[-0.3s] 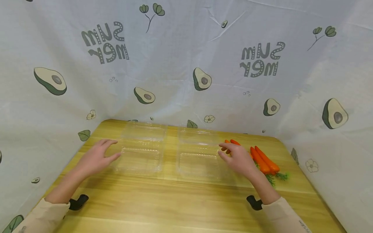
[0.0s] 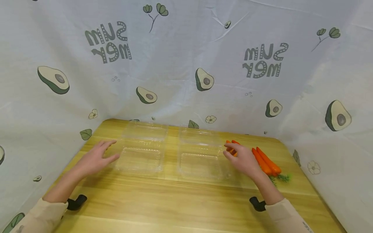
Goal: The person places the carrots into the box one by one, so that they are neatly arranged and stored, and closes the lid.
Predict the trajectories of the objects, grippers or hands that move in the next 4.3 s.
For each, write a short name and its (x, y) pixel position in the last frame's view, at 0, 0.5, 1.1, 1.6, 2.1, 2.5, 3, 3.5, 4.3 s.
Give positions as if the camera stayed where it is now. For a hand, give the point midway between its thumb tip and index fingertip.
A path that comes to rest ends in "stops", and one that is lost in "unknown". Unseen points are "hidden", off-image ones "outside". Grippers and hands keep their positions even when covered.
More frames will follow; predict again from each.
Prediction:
light orange carrot: (231, 150) (231, 150) (231, 150) (231, 150) (231, 150) (231, 150) (231, 150) (236, 154) (238, 154)
right hand: (231, 150) (236, 149) (241, 150) (245, 151) (246, 154) (247, 157) (248, 158) (248, 159) (249, 166)

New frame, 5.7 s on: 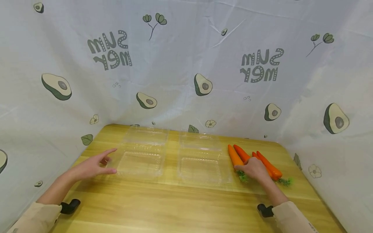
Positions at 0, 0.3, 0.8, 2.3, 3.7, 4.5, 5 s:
light orange carrot: (235, 157) (234, 158) (234, 158) (228, 148) (200, 136) (182, 135) (172, 137)
right hand: (248, 171) (247, 171) (247, 169) (241, 158) (215, 147) (198, 144) (190, 144)

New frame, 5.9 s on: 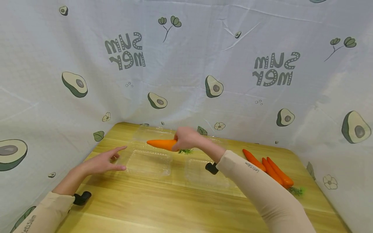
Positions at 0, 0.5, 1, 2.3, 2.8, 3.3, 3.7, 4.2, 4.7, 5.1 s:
light orange carrot: (164, 144) (157, 148) (152, 149) (150, 154) stops
right hand: (182, 151) (175, 153) (169, 154) (168, 157) (168, 156) (170, 151) (170, 149) (182, 149) (199, 149) (209, 150)

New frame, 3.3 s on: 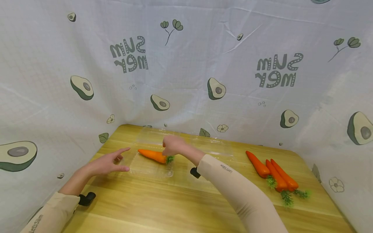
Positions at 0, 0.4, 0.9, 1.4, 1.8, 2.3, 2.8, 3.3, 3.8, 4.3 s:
right hand: (172, 152) (173, 151) (185, 151) (201, 150) (211, 151) (223, 151) (232, 151) (239, 152) (248, 154) (255, 155)

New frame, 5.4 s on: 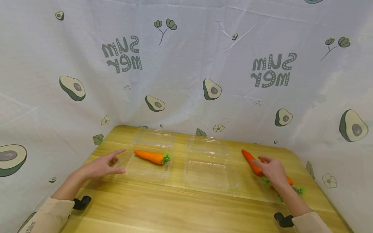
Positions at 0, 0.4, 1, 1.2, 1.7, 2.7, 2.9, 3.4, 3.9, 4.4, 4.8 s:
dark orange carrot: (253, 163) (253, 163) (253, 163) (254, 163) (254, 162) (253, 160) (252, 160) (251, 161) (249, 160) (247, 156) (244, 154)
right hand: (263, 160) (266, 162) (267, 168) (268, 170) (269, 174) (268, 173) (267, 174) (265, 174) (263, 171) (262, 165) (258, 163)

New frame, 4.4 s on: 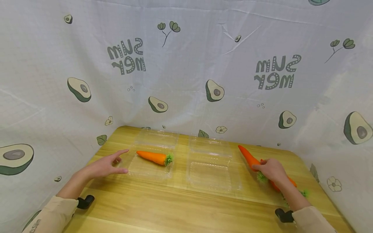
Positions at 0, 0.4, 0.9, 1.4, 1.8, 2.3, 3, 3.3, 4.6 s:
dark orange carrot: (249, 159) (246, 156) (240, 152) (234, 149) (227, 147) (218, 145) (208, 144) (204, 145) (180, 149)
right hand: (265, 167) (261, 165) (256, 162) (249, 159) (243, 156) (234, 153) (224, 152) (220, 152) (196, 154)

